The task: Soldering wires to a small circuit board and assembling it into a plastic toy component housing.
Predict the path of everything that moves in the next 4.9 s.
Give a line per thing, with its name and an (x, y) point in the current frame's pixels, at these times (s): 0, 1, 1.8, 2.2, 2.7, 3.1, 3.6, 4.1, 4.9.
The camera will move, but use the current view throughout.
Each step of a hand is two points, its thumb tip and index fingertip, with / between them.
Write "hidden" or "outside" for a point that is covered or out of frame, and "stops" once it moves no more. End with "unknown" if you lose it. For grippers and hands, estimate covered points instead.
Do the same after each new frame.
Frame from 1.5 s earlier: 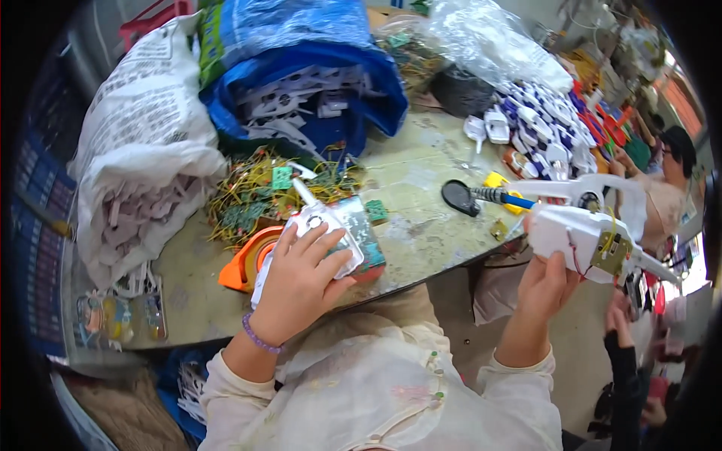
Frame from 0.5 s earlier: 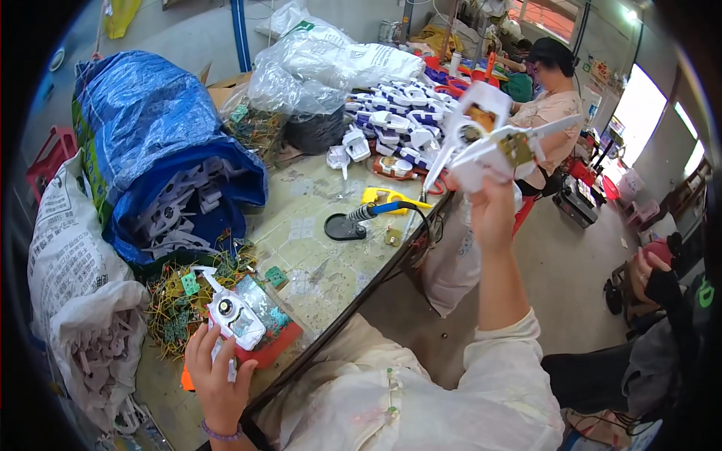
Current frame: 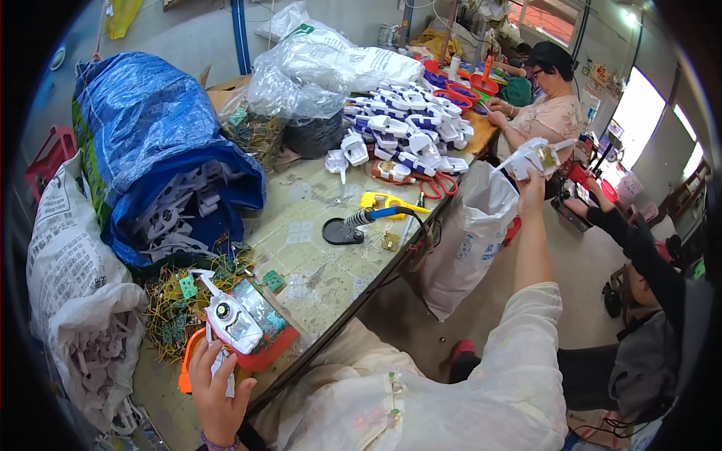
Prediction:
blue and black soldering iron: (378, 213) (378, 213) (380, 212) (441, 213) (271, 311) (260, 314) (256, 318) (248, 323) (269, 322)
left hand: (251, 380)/(229, 358) (232, 341)/(224, 334) (217, 330)/(215, 330) (224, 324)/(221, 324) stops
right hand: (528, 168)/(528, 159) (413, 267)/(415, 261) (395, 203)/(396, 201) (471, 207)/(473, 209) (322, 311)/(319, 300) (305, 316)/(302, 303) (297, 323)/(294, 309) (286, 332)/(282, 320) (307, 333)/(303, 320)

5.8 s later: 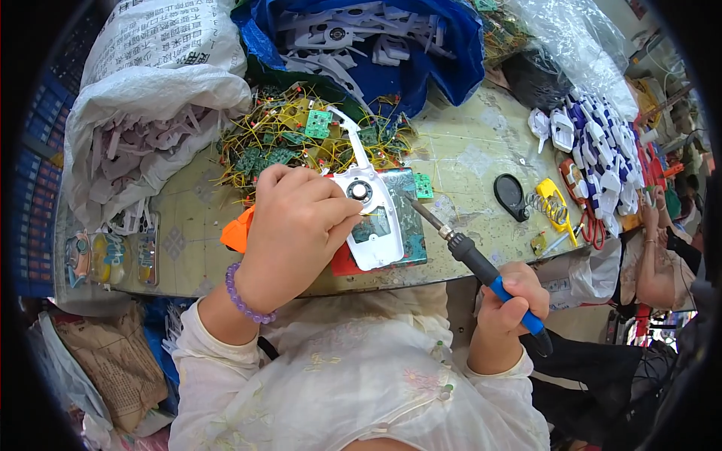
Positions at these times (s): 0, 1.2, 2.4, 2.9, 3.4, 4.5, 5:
blue and black soldering iron: (478, 264) (436, 253) (435, 252) (435, 253) (434, 252) (608, 268) (573, 220)
left hand: (353, 218)/(351, 213) (342, 214)/(338, 216) (343, 212)/(337, 214) (343, 214)/(337, 216) (343, 213)/(339, 215) (345, 213)/(343, 206) (307, 243)/(306, 230)
right hand: (515, 310)/(508, 283) (468, 310)/(466, 279) (472, 306)/(469, 277) (469, 306)/(468, 278) (456, 296)/(464, 280) (629, 294)/(617, 288) (576, 213)/(573, 216)

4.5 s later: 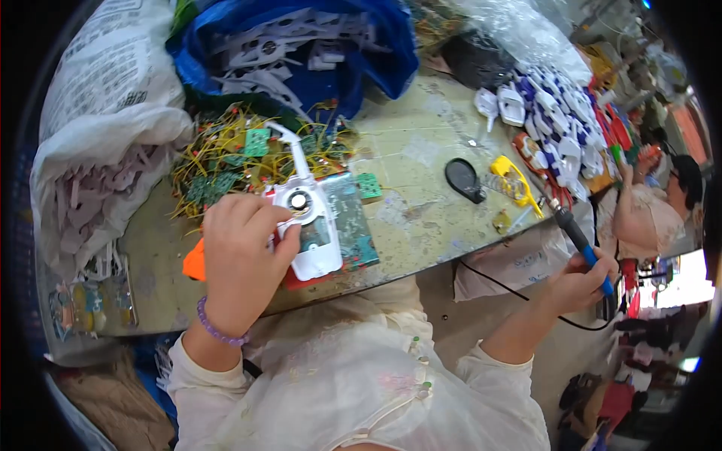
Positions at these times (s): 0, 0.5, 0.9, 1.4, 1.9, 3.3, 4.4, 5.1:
white front housing with speaker: (307, 221) (307, 221) (307, 221) (316, 229) (248, 222) (227, 273) hidden hidden
white back housing with circuit board: hidden (258, 257) (251, 268) (252, 275) (251, 282) hidden hidden hidden
blue and black soldering iron: (576, 237) (531, 193) (513, 199) stops
left hand: (292, 226)/(288, 221) (259, 263)/(255, 250) (228, 275)/(227, 263) (242, 254)/(248, 241) (233, 273)/(226, 264) (244, 298)/(214, 233) (117, 252)/(99, 238) (96, 235)/(84, 224)
right hand: (605, 258)/(591, 255) (536, 186)/(534, 189) (420, 212)/(425, 198) (334, 174)/(305, 175) (300, 178)/(288, 176) (333, 225)/(311, 194) (410, 233)/(403, 224) (409, 242)/(404, 235)

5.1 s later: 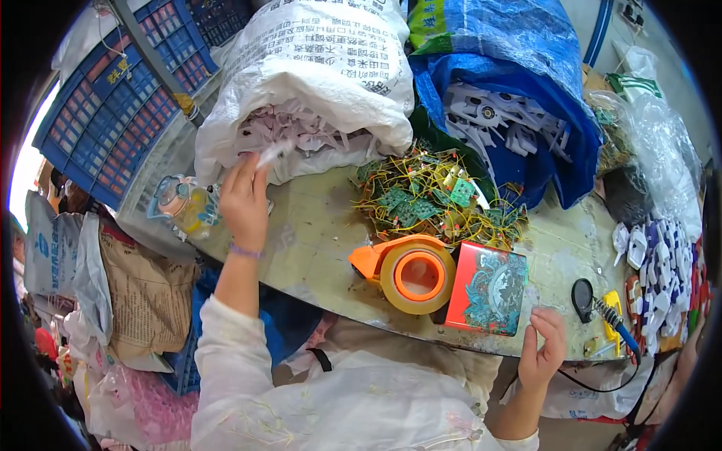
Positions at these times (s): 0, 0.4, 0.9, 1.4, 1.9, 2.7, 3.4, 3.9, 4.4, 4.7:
white back housing with red and black wires: (271, 154) (387, 251) (428, 276) (436, 286) (436, 286) (436, 286) (429, 277) (435, 274) (439, 271) (439, 267)
green circuit board with yellow wires: (463, 193) (463, 193) (463, 193) (460, 192) (462, 257) (500, 251) (474, 283) stops
left hand: (260, 170)/(255, 153) (363, 288)/(371, 282) (400, 322)/(412, 316) (381, 291)/(388, 283) (445, 256)/(457, 229) (434, 271)/(452, 256) (407, 310)/(402, 301) (440, 285)/(442, 272) (444, 286)/(448, 277) (444, 293)/(445, 284)
right hand: (530, 328)/(533, 320) (499, 319)/(505, 313) (502, 254)/(504, 245) (462, 201)/(470, 184) (474, 279)/(476, 268) (510, 262)/(520, 239) (483, 292)/(488, 275) (470, 315)/(476, 300) (462, 294)/(469, 280) (443, 335)/(448, 325)

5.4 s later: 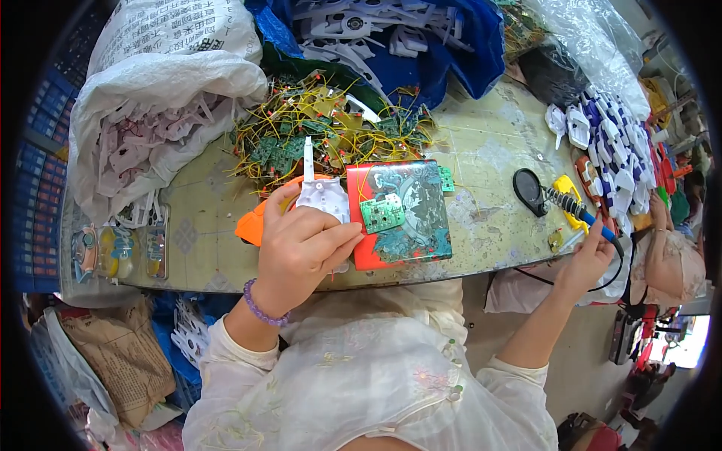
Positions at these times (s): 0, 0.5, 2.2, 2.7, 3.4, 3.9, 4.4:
blue and black soldering iron: (585, 215) (629, 262) (430, 310) (441, 311) (447, 308) (442, 311) (500, 265)
right hand: (596, 223)/(600, 221) (645, 277)/(640, 273) (429, 367)/(455, 342) (444, 372)/(470, 343) (447, 372)/(473, 343) (443, 372)/(470, 345) (549, 253)/(531, 258)

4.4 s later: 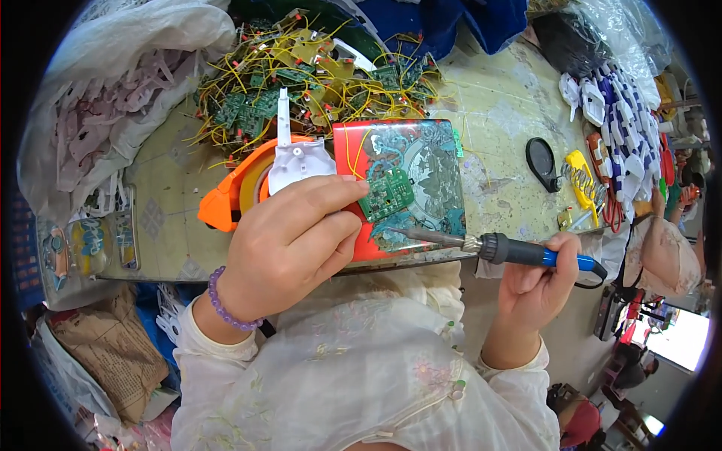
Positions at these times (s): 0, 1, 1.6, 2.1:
blue and black soldering iron: (519, 253) (501, 258) (502, 257) (519, 264)
right hand: (573, 244)/(552, 247) (567, 246)/(535, 252) (567, 249)/(534, 252) (580, 255)/(550, 256)

